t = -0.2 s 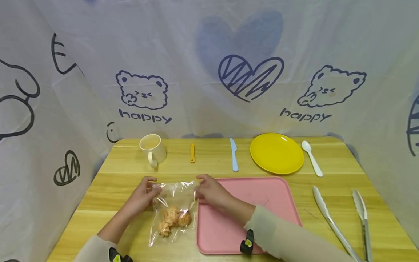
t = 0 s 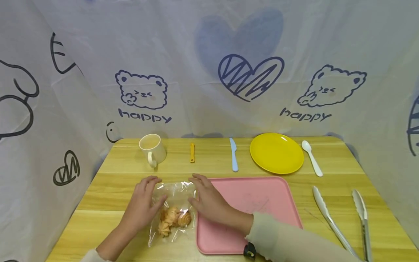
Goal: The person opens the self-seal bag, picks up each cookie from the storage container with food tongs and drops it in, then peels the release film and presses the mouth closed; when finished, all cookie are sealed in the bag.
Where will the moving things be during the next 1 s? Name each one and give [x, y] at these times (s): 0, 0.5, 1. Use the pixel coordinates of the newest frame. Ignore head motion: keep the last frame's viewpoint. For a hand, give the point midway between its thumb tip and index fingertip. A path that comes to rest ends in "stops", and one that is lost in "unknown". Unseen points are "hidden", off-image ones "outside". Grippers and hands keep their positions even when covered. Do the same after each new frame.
left hand: [167, 185] [181, 198] [181, 197]
right hand: [188, 186] [178, 205] [179, 205]

